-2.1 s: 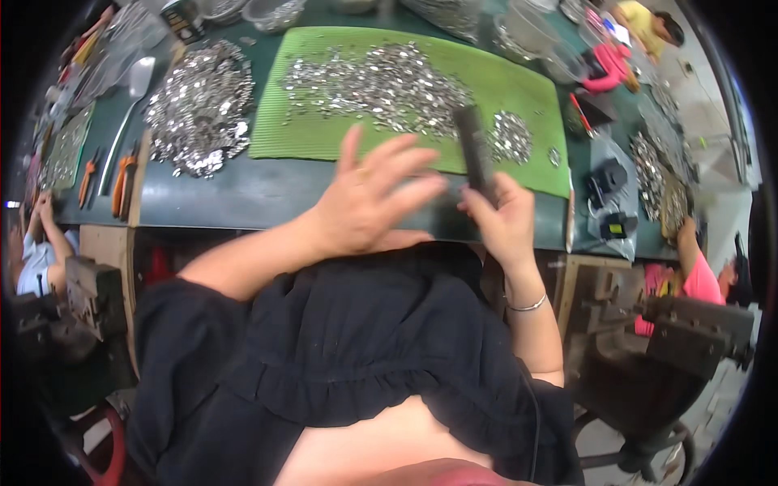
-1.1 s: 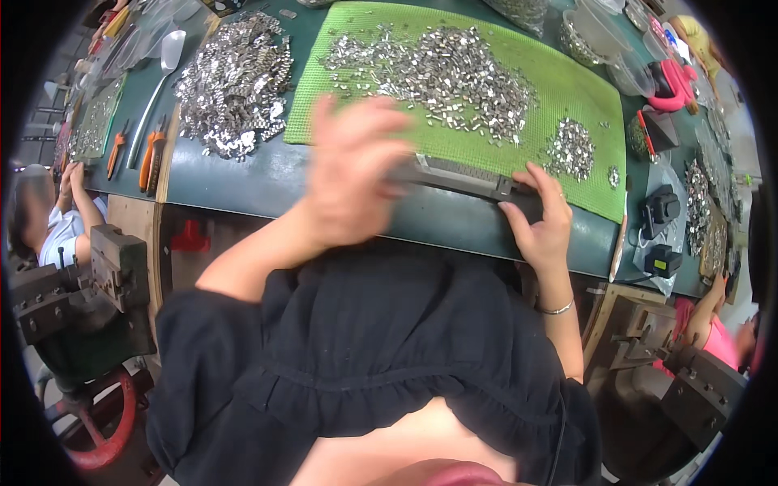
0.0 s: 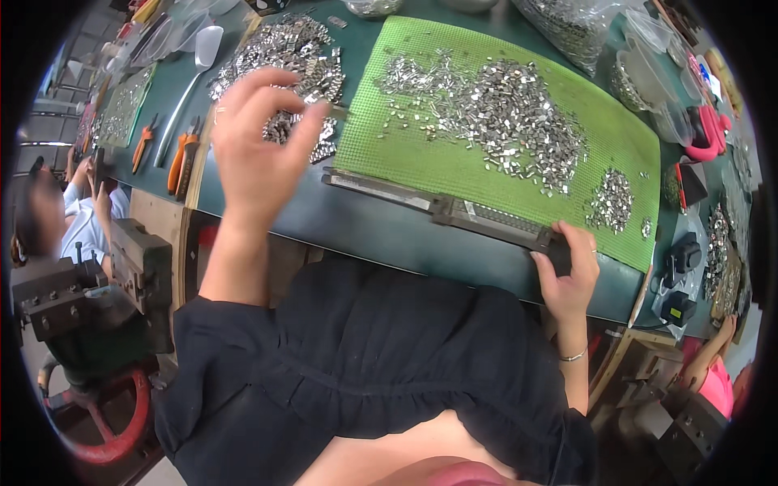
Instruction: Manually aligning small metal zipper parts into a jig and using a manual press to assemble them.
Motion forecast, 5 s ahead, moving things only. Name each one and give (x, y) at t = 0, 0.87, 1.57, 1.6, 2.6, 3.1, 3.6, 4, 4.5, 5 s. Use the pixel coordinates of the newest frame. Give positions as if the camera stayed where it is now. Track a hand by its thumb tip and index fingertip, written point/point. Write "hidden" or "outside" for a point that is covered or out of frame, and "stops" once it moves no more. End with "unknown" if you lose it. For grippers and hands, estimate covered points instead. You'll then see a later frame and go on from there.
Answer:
left hand: (327, 112)/(308, 106) (412, 186)/(410, 141) (386, 112)/(388, 104) (386, 112)/(388, 105) (423, 171)/(428, 164) (457, 221)/(470, 215) (407, 153)/(411, 147) (420, 153)/(422, 146) (470, 216)/(478, 211) (468, 215)/(478, 212)
right hand: (536, 253)/(558, 223) (437, 150)/(423, 108) (492, 189)/(481, 170) (490, 183)/(481, 166) (502, 215)/(502, 209) (496, 225)/(500, 219) (467, 163)/(462, 160) (453, 152)/(447, 152) (505, 226)/(505, 220) (500, 223)/(507, 217)

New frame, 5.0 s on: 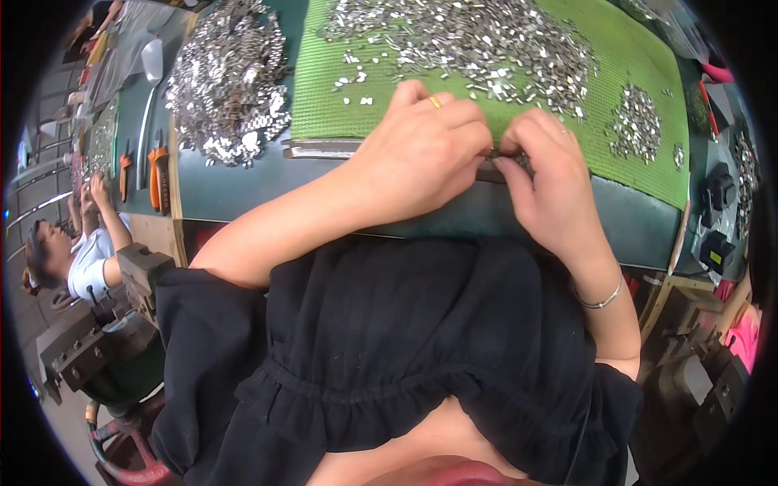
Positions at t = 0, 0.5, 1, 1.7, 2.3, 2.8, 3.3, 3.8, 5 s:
left hand: (465, 159)/(475, 153) (362, 112)/(361, 95) (351, 104)/(348, 101) (348, 113)/(346, 110) (346, 107)/(345, 103) (486, 159)/(493, 153) (411, 123)/(418, 104) (344, 101)/(344, 98) (495, 159)/(503, 155)
right hand: (506, 163)/(513, 154) (474, 109)/(465, 104) (410, 86)/(410, 88) (444, 107)/(448, 112) (457, 107)/(447, 103) (529, 166)/(529, 159) (523, 166)/(521, 161) (538, 169)/(545, 156) (606, 153)/(609, 149)

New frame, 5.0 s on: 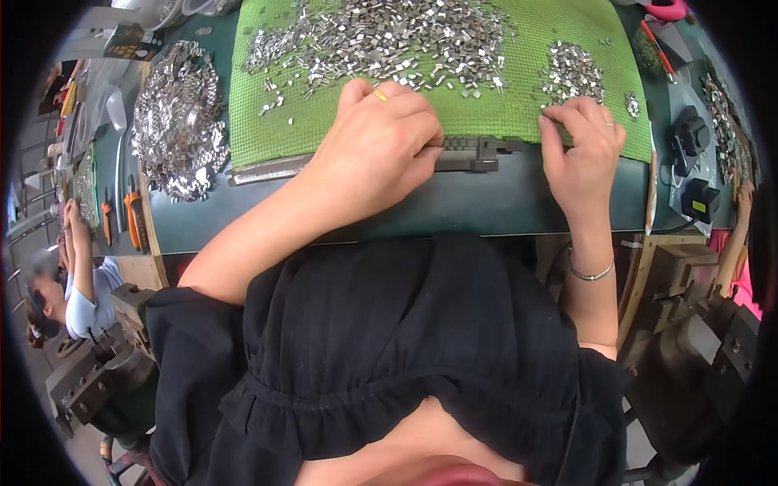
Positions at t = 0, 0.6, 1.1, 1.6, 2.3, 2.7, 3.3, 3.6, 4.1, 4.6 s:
left hand: (421, 150)/(425, 144) (524, 97)/(526, 92) (496, 111)/(492, 109) (485, 110)/(504, 109) (436, 138)/(443, 129) (426, 156)/(435, 150) (507, 89)/(506, 83) (515, 89)/(514, 89) (516, 87)/(515, 87) (510, 112)/(513, 108)
right hand: (547, 120)/(548, 115) (552, 119)/(552, 102) (542, 114)/(544, 120) (539, 130)/(537, 132) (540, 130)/(540, 129) (481, 149)/(474, 142) (571, 130)/(575, 120) (631, 105)/(637, 89) (621, 108)/(625, 104) (611, 134)/(610, 132)

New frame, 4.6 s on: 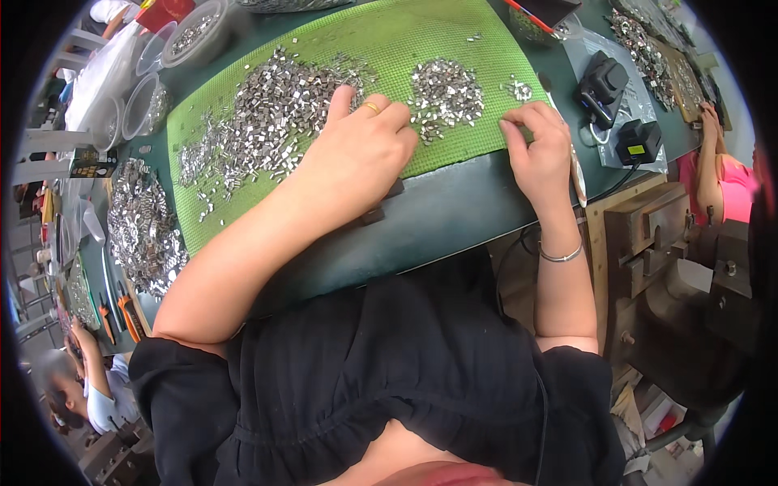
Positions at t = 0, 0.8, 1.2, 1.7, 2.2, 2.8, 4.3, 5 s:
left hand: (389, 154)/(392, 150) (367, 155)/(368, 150) (338, 213)/(334, 209) (308, 211)/(307, 159) (330, 246)/(321, 191) (312, 178)/(307, 173) (304, 226)/(304, 217) (292, 201)/(288, 194)
right hand: (507, 124)/(505, 124) (507, 128)/(506, 124) (509, 128)/(506, 124) (379, 205)/(372, 202) (381, 154)/(377, 150) (363, 157)/(365, 155) (333, 207)/(331, 202) (354, 214)/(340, 203)

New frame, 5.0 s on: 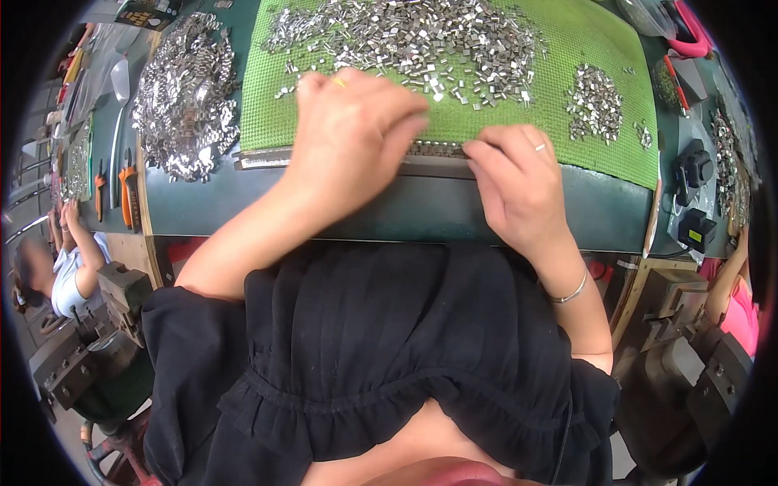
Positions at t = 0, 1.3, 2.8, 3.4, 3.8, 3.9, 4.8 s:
left hand: (414, 120)/(414, 110) (440, 94)/(442, 88) (450, 95)/(443, 86) (415, 102)/(414, 100) (407, 144)/(407, 144) (409, 142)/(410, 140) (393, 146)/(401, 141)
right hand: (474, 165)/(470, 148) (482, 109)/(481, 107) (472, 157)/(475, 149) (483, 154)/(479, 132) (464, 99)/(474, 100) (467, 95)/(479, 100) (475, 106)/(470, 98)

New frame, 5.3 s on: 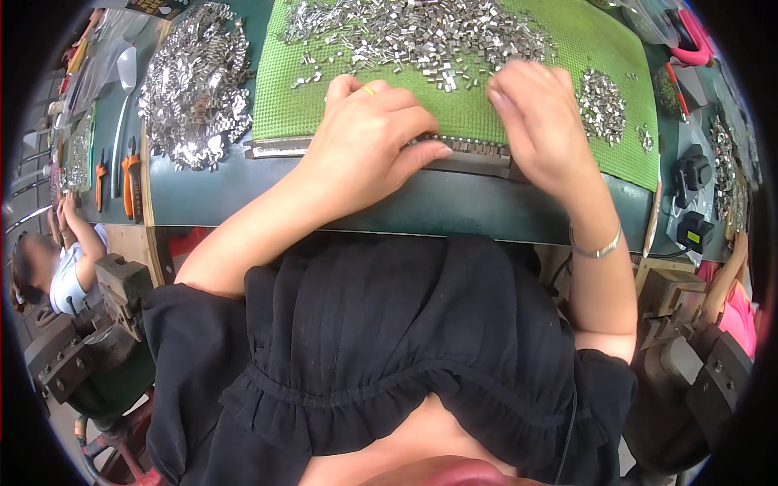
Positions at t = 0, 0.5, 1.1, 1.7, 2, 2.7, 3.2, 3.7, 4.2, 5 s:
hinged metal jig: (456, 157) (456, 157) (405, 152) (480, 178) (477, 175) (459, 169) stops
left hand: (434, 148)/(429, 133) (382, 144)/(373, 122) (281, 190)/(254, 167) (464, 189)/(478, 158) (464, 187)/(484, 155) (518, 56)/(527, 43) (496, 142)/(513, 116) (503, 112)/(512, 106) (510, 114)/(515, 107) (462, 130)/(467, 128)
right hand: (496, 101)/(497, 101) (509, 165)/(507, 144) (543, 165)/(543, 145) (558, 109)/(556, 93) (538, 25)/(521, 4) (545, 95)/(539, 82) (548, 154)/(542, 140) (543, 123)/(541, 113) (548, 135)/(546, 134) (515, 160)/(519, 162)

